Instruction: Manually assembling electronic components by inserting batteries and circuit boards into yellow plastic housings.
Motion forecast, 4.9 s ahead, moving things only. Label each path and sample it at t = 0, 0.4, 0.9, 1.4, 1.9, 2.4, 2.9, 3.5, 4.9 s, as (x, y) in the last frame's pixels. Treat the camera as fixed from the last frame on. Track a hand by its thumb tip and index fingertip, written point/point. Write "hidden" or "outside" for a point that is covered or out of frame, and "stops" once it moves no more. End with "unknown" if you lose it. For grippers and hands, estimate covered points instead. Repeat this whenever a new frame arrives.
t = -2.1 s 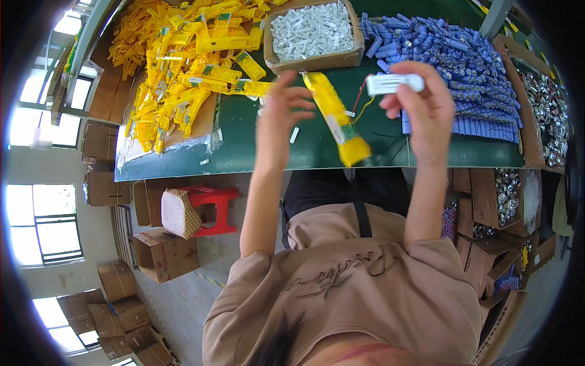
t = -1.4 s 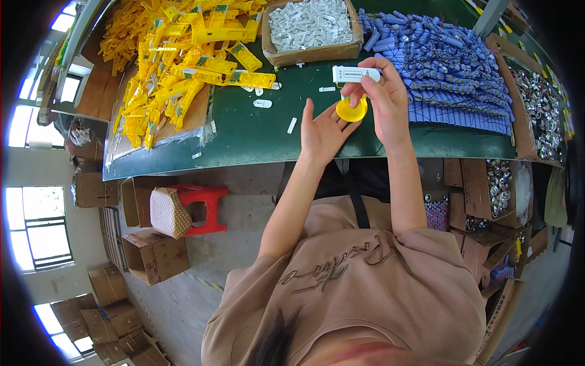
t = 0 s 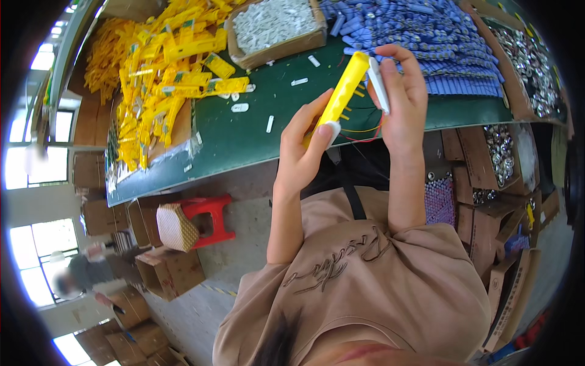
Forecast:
yellow plastic housing with circuit board: (340, 96) (343, 102) (335, 112) (316, 106) (310, 100) (274, 85) (279, 84) (279, 75) (277, 51)
white wired module: (378, 85) (377, 87) (348, 65) (321, 60) hidden hidden hidden hidden hidden
left hand: (325, 125)/(326, 98) (333, 126)/(329, 101) (304, 125)/(335, 117) (288, 120)/(302, 101) (291, 114)/(303, 91) (267, 100)/(273, 78) (277, 105)/(274, 85) (270, 87)/(278, 74) (282, 64)/(273, 47)
right hand: (382, 64)/(377, 46) (382, 61)/(373, 58) (365, 69)/(339, 67) (327, 90)/(321, 56) (325, 84)/(316, 77) (307, 106)/(308, 100) (323, 93)/(323, 87) (296, 98)/(302, 97) (343, 23)/(340, 13)

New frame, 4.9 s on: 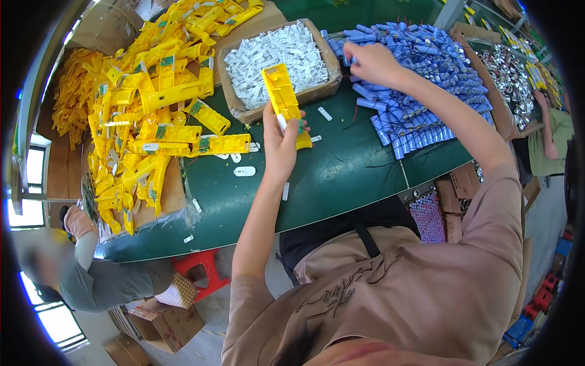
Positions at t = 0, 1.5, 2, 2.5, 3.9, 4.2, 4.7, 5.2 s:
yellow plastic housing with circuit board: (285, 103) (290, 107) (285, 104) (284, 106) (288, 112) (286, 113) (254, 111) (271, 114)
blue cylindrical battery: hidden (321, 136) (315, 132) (311, 128) (292, 100) (288, 102) (249, 106) (274, 119)
left hand: (293, 121)/(279, 97) (300, 123)/(281, 99) (295, 120)/(280, 98) (293, 119)/(281, 99) (299, 125)/(287, 102) (297, 125)/(284, 104) (262, 121)/(254, 108) (285, 133)/(270, 112)
right hand: (351, 66)/(346, 54) (309, 121)/(309, 114) (301, 121)/(303, 119) (298, 128)/(306, 125) (283, 94)/(290, 83) (278, 96)/(288, 71) (293, 57)/(284, 54) (300, 62)/(296, 57)

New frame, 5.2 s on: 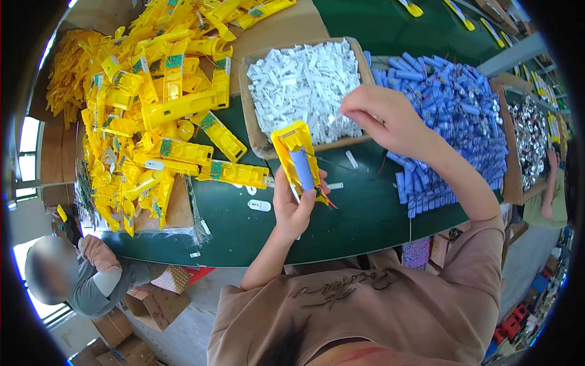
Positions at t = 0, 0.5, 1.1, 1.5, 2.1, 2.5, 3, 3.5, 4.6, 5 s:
yellow plastic housing with circuit board: (300, 163) (324, 182) (331, 165) (331, 173) (325, 169) (325, 171) (324, 166) (362, 184) (423, 65) (413, 26)
blue cylindrical battery: (303, 169) (334, 196) (343, 173) (342, 178) (329, 170) (327, 172) (322, 163) (361, 185) (424, 41) (412, 18)
small white plastic clip: (345, 112) (350, 127) (355, 146) (350, 146) (330, 135) (328, 137) (319, 130) (341, 144) (410, 12) hidden
yellow plastic housing with circuit board: (181, 108) (181, 108) (181, 108) (181, 108) (181, 108) (181, 108) (181, 108) (181, 108) (181, 108) (170, 113)
left hand: (313, 189)/(298, 159) (336, 220)/(325, 184) (340, 195)/(334, 161) (335, 201)/(335, 167) (324, 192)/(323, 162) (328, 197)/(321, 161) (325, 190)/(314, 157) (308, 173)/(315, 142) (253, 136)/(255, 117) (190, 122)/(192, 91)
right hand: (348, 119)/(346, 112) (362, 186)/(346, 180) (364, 151)/(364, 142) (351, 149)/(344, 130) (325, 183)/(333, 128) (322, 169)/(328, 129) (318, 173)/(328, 120) (359, 192)/(352, 121) (422, 38)/(412, 25) (406, 11)/(406, 12)

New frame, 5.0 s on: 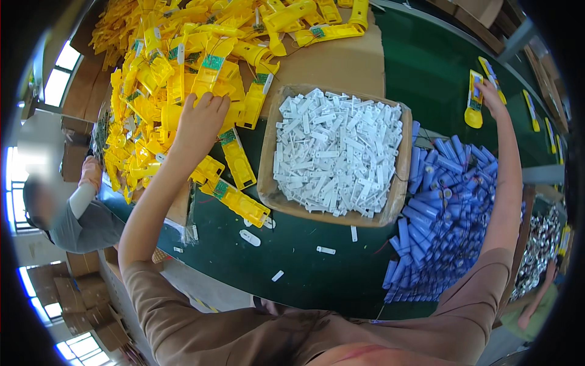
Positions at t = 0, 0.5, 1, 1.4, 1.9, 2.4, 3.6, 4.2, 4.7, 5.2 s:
yellow plastic housing with circuit board: (474, 99) (488, 110) stops
yellow plastic housing with circuit board: (197, 112) (94, 124) (178, 274) (181, 243) (216, 187) (227, 168) (348, 269) (341, 252) (329, 243) (335, 243)
white wired module: hidden hidden (266, 337) (293, 299) (283, 267) (317, 292) hidden hidden hidden hidden
left hand: (214, 127)/(225, 96) (85, 123)/(82, 98) (119, 264)/(151, 221) (159, 250)/(210, 220) (206, 201)/(245, 176) (210, 189)/(238, 164) (325, 257)/(342, 246) (315, 243)/(337, 231) (310, 241)/(331, 222) (315, 246)/(330, 210)
right hand: (473, 80)/(473, 81) (495, 85)/(495, 74) (232, 298)/(228, 266) (273, 289)/(277, 259) (271, 268)/(269, 251) (301, 290)/(314, 272) (400, 231)/(372, 224) (347, 246)/(350, 228) (351, 241)/(354, 221) (347, 247)/(349, 243)

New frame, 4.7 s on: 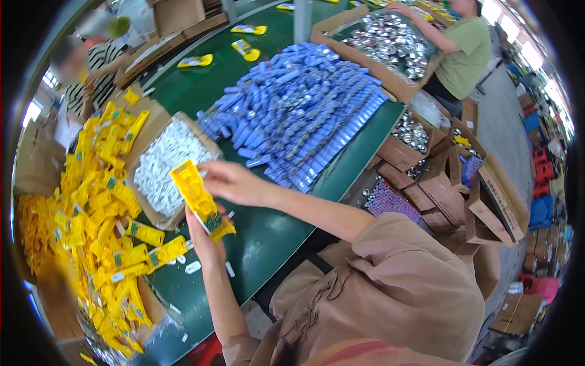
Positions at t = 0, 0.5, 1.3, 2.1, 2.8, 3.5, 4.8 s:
yellow plastic housing with circuit board: (201, 199) (199, 191) (182, 197) (187, 196) (184, 196) (196, 192) (196, 198)
blue cylindrical battery: hidden hidden hidden hidden (241, 185) (201, 188) (189, 188)
left hand: (190, 208)/(196, 192) (194, 208)/(187, 187) (190, 206)/(178, 193) (197, 205)/(181, 190) (193, 205)/(177, 189) (207, 203)/(185, 184) (202, 204)/(190, 186)
right hand: (205, 183)/(197, 174) (206, 187)/(208, 186) (204, 214)/(202, 211) (262, 168)/(251, 161) (250, 188)/(239, 188) (199, 186)/(189, 171) (185, 186)/(174, 155)

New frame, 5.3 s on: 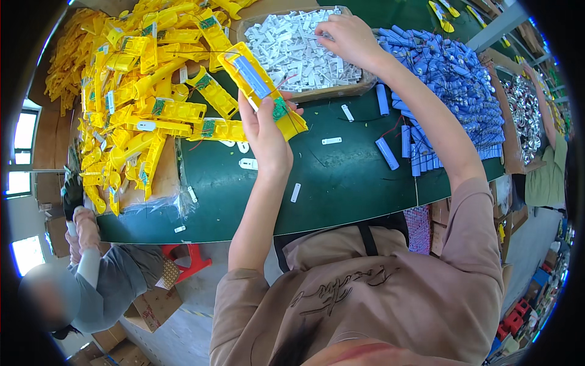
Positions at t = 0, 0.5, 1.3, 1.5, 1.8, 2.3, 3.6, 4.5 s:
yellow plastic housing with circuit board: (262, 90) (292, 83) (312, 88) (321, 91) (321, 90) (333, 98) (328, 100) (358, 29)
blue cylindrical battery: (251, 77) (299, 90) (316, 88) (325, 90) (325, 89) (337, 93) (329, 90) (358, 7)
small white plastic clip: hidden (335, 75) (361, 61) (350, 41) (327, 55) (338, 54) (328, 51) outside
left hand: (266, 100)/(252, 80) (303, 116)/(280, 79) (318, 116)/(299, 79) (324, 118)/(305, 80) (325, 119)/(306, 79) (332, 123)/(320, 84) (328, 117)/(322, 86) (291, 112)/(269, 72)
right hand: (322, 39)/(320, 32) (337, 78)/(339, 68) (364, 60)/(361, 59) (357, 49)/(352, 44) (341, 59)/(339, 52) (346, 56)/(342, 40) (335, 53)/(321, 43) outside

